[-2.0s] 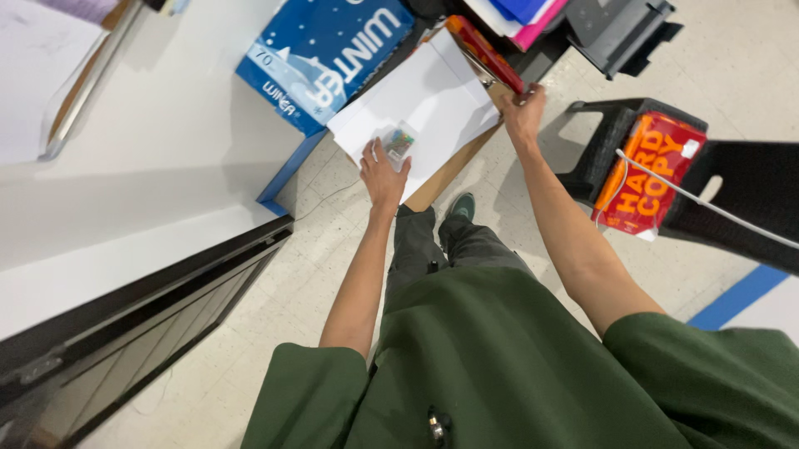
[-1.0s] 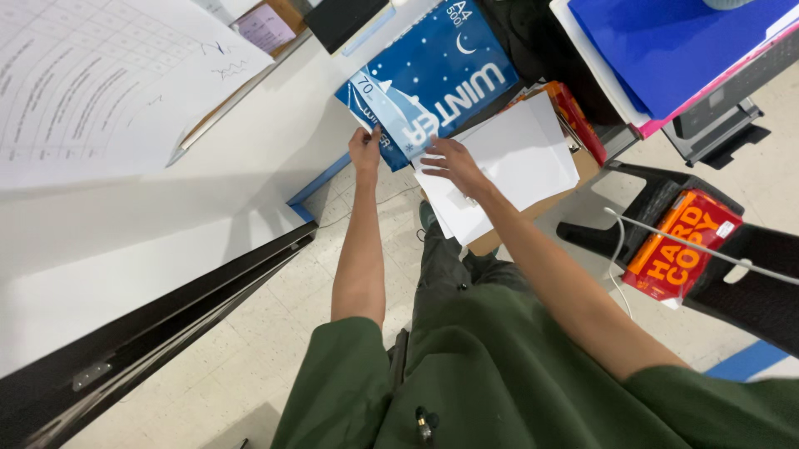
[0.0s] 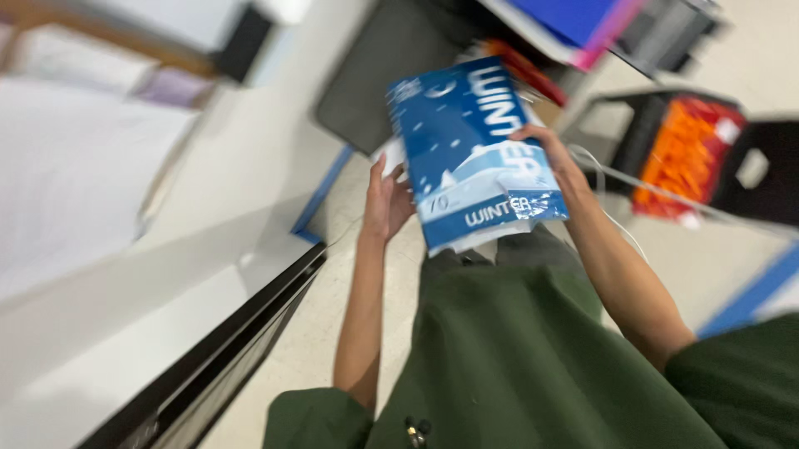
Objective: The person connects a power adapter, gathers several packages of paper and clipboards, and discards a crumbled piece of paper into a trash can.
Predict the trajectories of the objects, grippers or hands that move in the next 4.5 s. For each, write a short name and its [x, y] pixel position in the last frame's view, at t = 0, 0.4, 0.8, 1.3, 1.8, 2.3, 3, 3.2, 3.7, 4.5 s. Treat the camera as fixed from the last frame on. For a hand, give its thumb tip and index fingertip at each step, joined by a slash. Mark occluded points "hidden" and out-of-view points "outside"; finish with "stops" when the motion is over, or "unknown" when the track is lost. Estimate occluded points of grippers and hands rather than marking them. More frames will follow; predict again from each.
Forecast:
blue Winter A4 paper ream: [472, 152] [651, 224] [714, 180] [696, 160] [692, 159] stops
stack of white paper: [392, 155] [392, 155] [392, 155] [392, 155] [392, 155] [392, 155] [392, 155] [392, 155] [451, 137] [450, 135]
left hand: [378, 157]/[421, 159] [604, 234]/[592, 220] [671, 192]/[658, 174] [660, 179]/[651, 166] [661, 175]/[656, 157] [661, 172]/[658, 159] [642, 161]/[639, 148] [631, 165]/[635, 154] [425, 146]/[406, 124] [457, 188]/[434, 166]
right hand: [515, 134]/[503, 135] [685, 206]/[665, 209] [742, 193]/[738, 185] [721, 172]/[724, 164] [710, 169]/[713, 162] [707, 170]/[709, 164] [720, 182]/[729, 167] [676, 178]/[670, 160] [524, 142]/[523, 140] [498, 143]/[505, 135]

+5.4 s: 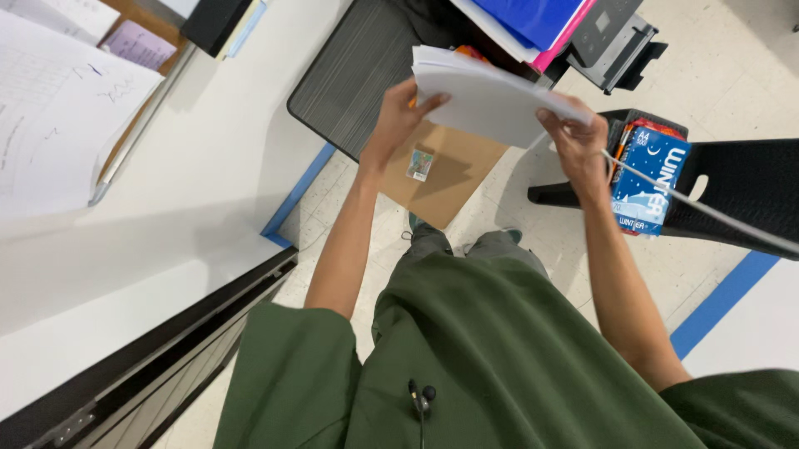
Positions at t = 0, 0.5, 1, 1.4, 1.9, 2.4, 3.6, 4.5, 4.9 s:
stack of white paper: [493, 100] [509, 111] [500, 92] [497, 100] [490, 87] [495, 74] [659, 28] outside outside
left hand: [445, 101]/[442, 84] [455, 113]/[456, 98] [474, 103]/[450, 67] [464, 95]/[445, 75] [449, 83]/[443, 76] [446, 80]/[440, 74] [590, 86]/[552, 43] outside outside
right hand: [533, 117]/[532, 101] [525, 126]/[528, 115] [528, 116]/[542, 97] [514, 106]/[524, 88] [498, 103]/[502, 90] [501, 97]/[508, 88] [649, 91]/[645, 77] outside outside

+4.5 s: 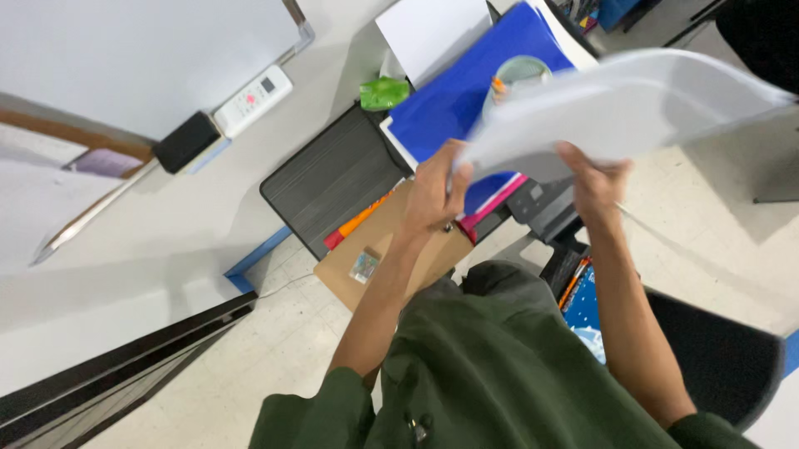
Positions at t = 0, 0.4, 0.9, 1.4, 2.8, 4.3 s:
stack of white paper: [618, 110] outside outside outside [476, 126] [517, 132]
thin bunch of white sheets: [433, 35] [441, 21] outside outside hidden hidden
left hand: [461, 147]/[455, 132] [414, 45]/[407, 56] [431, 28]/[423, 27] outside [421, 126]/[400, 112] [438, 146]/[426, 129]
right hand: [567, 149]/[583, 127] outside outside outside [525, 156]/[523, 144] [571, 138]/[618, 91]

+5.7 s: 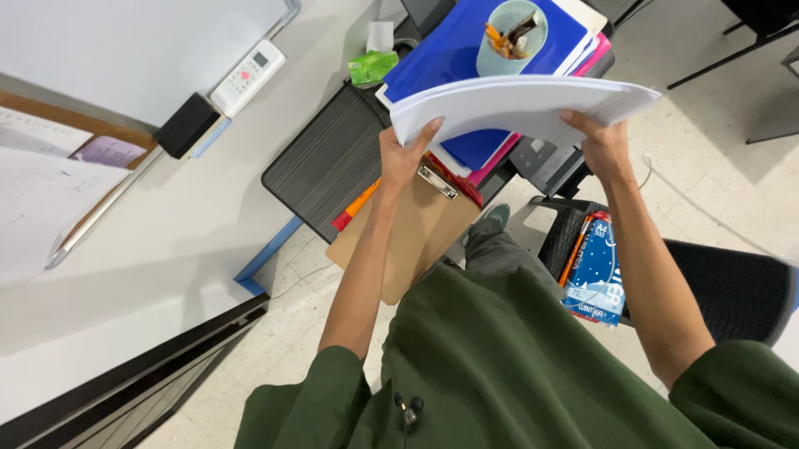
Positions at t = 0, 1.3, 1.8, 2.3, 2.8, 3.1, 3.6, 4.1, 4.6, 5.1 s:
stack of white paper: [518, 109] outside outside outside outside outside outside outside outside outside
left hand: [436, 124]/[435, 116] outside [378, 22]/[366, 9] outside [422, 30]/[413, 6] [422, 50]/[415, 31] [419, 62]/[417, 49] [422, 64]/[418, 50] [426, 49]/[417, 34] [424, 40]/[414, 37]
right hand: [564, 119]/[576, 93] outside outside outside outside outside outside outside outside outside

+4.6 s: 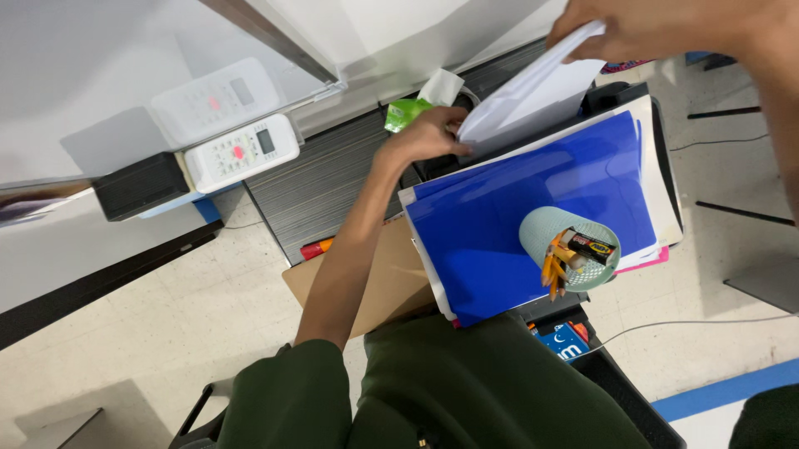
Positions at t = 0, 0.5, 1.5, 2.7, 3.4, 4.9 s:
stack of white paper: [527, 94] [517, 105] [521, 72] [507, 81] [503, 128] hidden
left hand: [473, 152]/[474, 119] [476, 146]/[468, 125] [457, 52]/[430, 30] [464, 97]/[430, 63] [373, 174]/[361, 149] [308, 261]/[301, 246]
right hand: [580, 57]/[566, 41] [539, 85]/[539, 58] [605, 5]/[593, 1] [543, 61]/[516, 34] [776, 137]/[782, 126] [425, 283]/[438, 266]

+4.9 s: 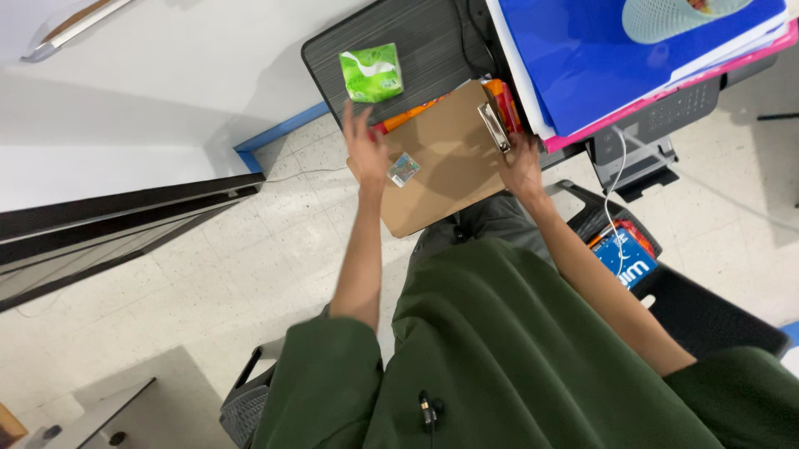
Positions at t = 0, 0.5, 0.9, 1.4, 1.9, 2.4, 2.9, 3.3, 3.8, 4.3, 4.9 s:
brown clipboards: [434, 160] [424, 177] [400, 194] [398, 200] [372, 224] [402, 218] [438, 194] [437, 196] [435, 186] [436, 187] [416, 210]
red Hard Copy paper package: [468, 102] [468, 102] [461, 137] [466, 146] [486, 189] [594, 301] [638, 351] [632, 331] [611, 299] [591, 294] [525, 298]
left hand: [375, 133]/[370, 109] [349, 190]/[355, 195] [326, 212]/[330, 214] [321, 221]/[326, 223] [297, 254]/[303, 255] [324, 229]/[325, 230] [358, 199]/[361, 202] [357, 200]/[359, 204] [357, 191]/[360, 190] [361, 192]/[344, 193] [457, 280]/[456, 263]
right hand: [497, 154]/[510, 134] [489, 152]/[502, 145] [502, 152]/[522, 147] [514, 155]/[525, 154] [525, 205]/[525, 190] [600, 327]/[608, 314] [619, 375]/[629, 359] [616, 351]/[623, 332] [607, 323]/[605, 306] [592, 319]/[596, 304] [547, 322]/[554, 306]

